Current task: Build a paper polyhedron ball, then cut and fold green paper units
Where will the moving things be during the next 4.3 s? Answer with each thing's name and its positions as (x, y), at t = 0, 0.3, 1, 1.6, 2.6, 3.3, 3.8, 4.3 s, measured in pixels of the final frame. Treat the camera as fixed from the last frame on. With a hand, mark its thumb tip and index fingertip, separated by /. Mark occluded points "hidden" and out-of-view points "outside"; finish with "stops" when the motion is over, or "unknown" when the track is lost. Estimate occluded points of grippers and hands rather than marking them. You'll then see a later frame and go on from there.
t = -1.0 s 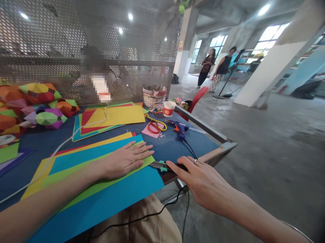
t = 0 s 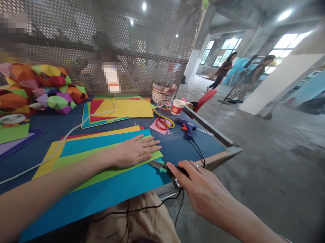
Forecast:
black and green utility knife: (168, 169) (164, 171) (160, 174) (153, 177) (157, 168) (158, 170) (156, 170) (155, 174)
lime green paper sheet: (104, 173) (104, 173) (104, 174) (104, 174) (105, 175) (105, 180) stops
left hand: (155, 157)/(162, 148) (155, 157)/(162, 148) (155, 156)/(162, 149) (155, 157)/(162, 149) (123, 155)/(119, 141) (136, 165)/(149, 154) stops
right hand: (193, 184)/(170, 165) (189, 186)/(167, 167) (180, 187)/(160, 169) (173, 189)/(153, 171) (176, 180)/(158, 165) (179, 180)/(159, 166) (179, 181)/(158, 168) (178, 182)/(156, 169)

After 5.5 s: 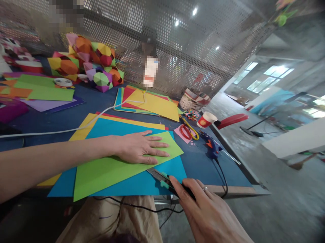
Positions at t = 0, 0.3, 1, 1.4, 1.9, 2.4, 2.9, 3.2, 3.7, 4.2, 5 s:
black and green utility knife: (168, 182) (166, 182) (160, 184) (158, 186) (157, 186) (156, 187) (156, 188) (155, 189) (153, 191) (152, 190) (164, 175)
lime green paper sheet: (125, 167) (124, 167) (125, 167) (126, 167) (126, 166) (129, 162) (130, 163) (130, 163) (130, 162) (129, 162) (143, 149)
left hand: (157, 164)/(170, 158) (157, 165)/(170, 157) (158, 164)/(170, 156) (157, 164)/(169, 157) (157, 165)/(171, 156) (135, 176)/(153, 167) (135, 174)/(153, 167) (135, 174)/(152, 166) (134, 174)/(153, 167) (143, 158)/(149, 136) (151, 134)/(154, 127)
right hand: (193, 204)/(170, 177) (191, 204)/(168, 178) (185, 201)/(164, 180) (182, 202)/(161, 181) (178, 202)/(158, 181) (183, 208)/(160, 182) (184, 210)/(159, 183) (182, 209)/(158, 184) (179, 211)/(155, 186) (176, 210)/(155, 184) (183, 192)/(166, 170)

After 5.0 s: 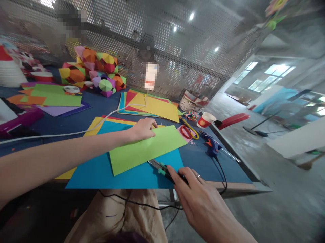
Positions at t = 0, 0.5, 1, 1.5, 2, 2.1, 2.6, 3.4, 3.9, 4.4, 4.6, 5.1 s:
black and green utility knife: (167, 171) (167, 170) (166, 170) (164, 171) (162, 174) (162, 176) (158, 177) (153, 178) (153, 178) (152, 179) (150, 177) (149, 181)
left hand: (153, 135)/(156, 128) (150, 157)/(162, 152) (150, 159)/(162, 155) (150, 160)/(162, 155) (150, 159)/(163, 155) (150, 160)/(163, 155) (150, 159)/(163, 155) (150, 159)/(162, 155) (143, 161)/(156, 155) stops
right hand: (184, 186)/(168, 167) (185, 185)/(169, 166) (183, 186)/(168, 166) (182, 188)/(167, 168) (178, 191)/(164, 170) (181, 191)/(164, 171) (178, 193)/(161, 172) (172, 192)/(155, 174) (171, 193)/(155, 174) (171, 191)/(156, 174) (169, 190)/(155, 174) (168, 191)/(153, 177)

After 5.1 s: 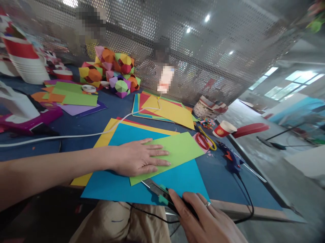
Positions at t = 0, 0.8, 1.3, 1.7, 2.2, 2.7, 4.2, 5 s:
black and green utility knife: (166, 196) (162, 196) (161, 197) (159, 198) (154, 197) (224, 166) (226, 173) (226, 173)
lime green paper sheet: (166, 156) (166, 155) (166, 156) (165, 156) (165, 156) (168, 155) (157, 155) (143, 144)
right hand: (190, 214)/(169, 191) (185, 213)/(166, 193) (185, 213)/(164, 191) (183, 212)/(164, 193) (174, 211)/(157, 192) (231, 177)/(228, 161) (161, 137)/(156, 135) (158, 137)/(160, 137)

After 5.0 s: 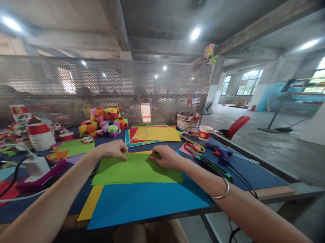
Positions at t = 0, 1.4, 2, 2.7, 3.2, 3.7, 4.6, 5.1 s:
lime green paper sheet: (138, 168) (140, 158) (141, 156) (141, 155) (141, 157) (141, 164) (143, 169) (143, 166)
left hand: (127, 160)/(120, 156) (126, 138)/(126, 142) (126, 134)/(120, 134) (124, 134)/(120, 133) (122, 134)/(116, 134) (119, 125)/(115, 132) (126, 137)/(125, 136) (127, 137)/(126, 136)
right hand: (150, 157)/(152, 157) (157, 148)/(155, 149) (157, 147)/(155, 149) (157, 147)/(155, 150) (157, 149)/(155, 151) (157, 152)/(154, 155) (154, 160)/(156, 155) (155, 158)/(156, 156)

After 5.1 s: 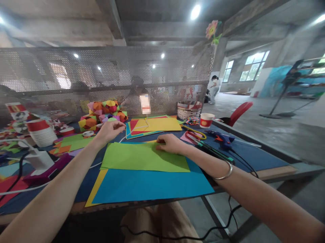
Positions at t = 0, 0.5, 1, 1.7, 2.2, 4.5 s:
lime green paper sheet: (145, 156) (146, 150) (153, 128) (156, 128) (151, 135) (148, 140)
lime green paper half-sheet: hidden hidden (156, 155) (166, 164) (160, 162) (132, 159)
left hand: (127, 128)/(126, 128) (126, 124)/(124, 126) (121, 113)/(122, 118) (133, 130)/(133, 131) (125, 140)/(128, 132) (134, 127)/(132, 124)
right hand: (157, 148)/(157, 146) (159, 137)/(156, 136) (164, 124)/(163, 124) (170, 120)/(167, 118) (167, 125)/(163, 121) unknown

